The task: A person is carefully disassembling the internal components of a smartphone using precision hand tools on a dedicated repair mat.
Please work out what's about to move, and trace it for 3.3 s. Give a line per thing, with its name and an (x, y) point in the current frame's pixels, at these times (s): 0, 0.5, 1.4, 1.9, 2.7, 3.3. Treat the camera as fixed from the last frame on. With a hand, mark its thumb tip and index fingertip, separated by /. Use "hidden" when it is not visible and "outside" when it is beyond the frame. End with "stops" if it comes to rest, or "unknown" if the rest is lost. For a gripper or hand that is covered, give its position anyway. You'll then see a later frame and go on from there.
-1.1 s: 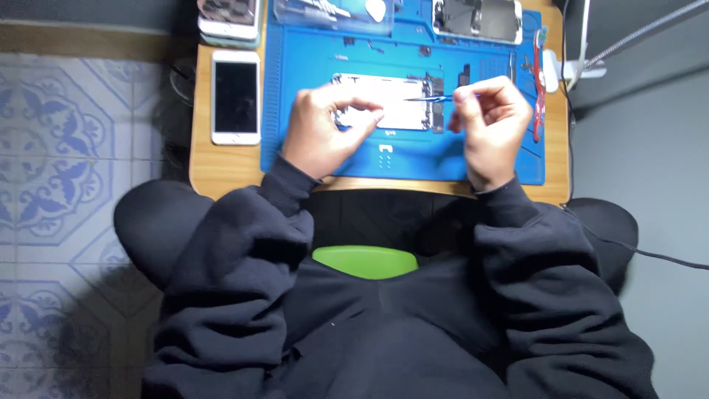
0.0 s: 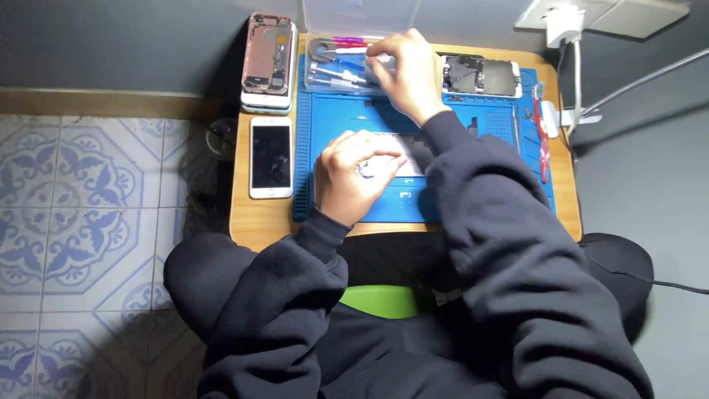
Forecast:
metal tweezers: (516, 127) (514, 126) (509, 125) (506, 147) (491, 153) (482, 153)
tiny phone component: (403, 156) (409, 163) (420, 167) (427, 172) (429, 177) (429, 179)
left hand: (405, 155)/(399, 155) (407, 161)/(407, 161) (419, 165)/(421, 165) (423, 171)/(424, 172) (427, 175)/(428, 177) (427, 176)/(427, 179)
right hand: (373, 59)/(372, 55) (498, 108)/(506, 111) (514, 115)/(502, 111) (472, 148)/(464, 146) (464, 160)/(453, 160) (455, 159)/(447, 161)

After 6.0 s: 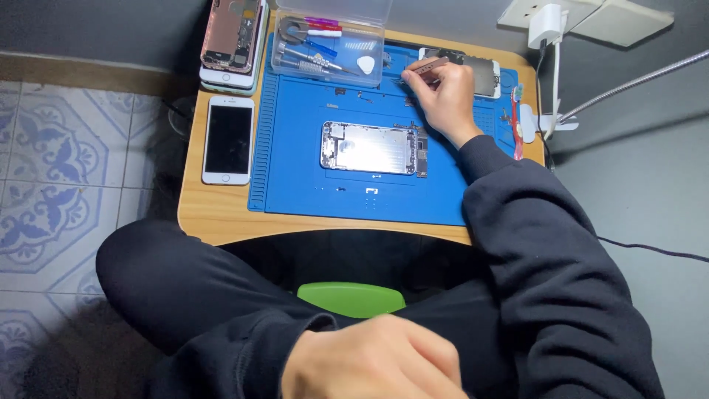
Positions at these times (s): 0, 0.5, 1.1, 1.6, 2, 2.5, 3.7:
metal tweezers: (427, 67) (466, 71) (427, 198) (406, 198) (405, 198) (400, 200) (440, 73)
left hand: outside (366, 110)/(359, 111) (357, 150)/(357, 146) (360, 150)/(355, 144) (360, 152)/(355, 145) (361, 154)/(355, 146) (358, 161)/(350, 154)
right hand: (404, 71)/(405, 79) (435, 73)/(431, 77) (404, 182)/(411, 187) (387, 184)/(394, 193) (385, 185)/(391, 194) (381, 185)/(389, 193) (418, 63)/(424, 75)

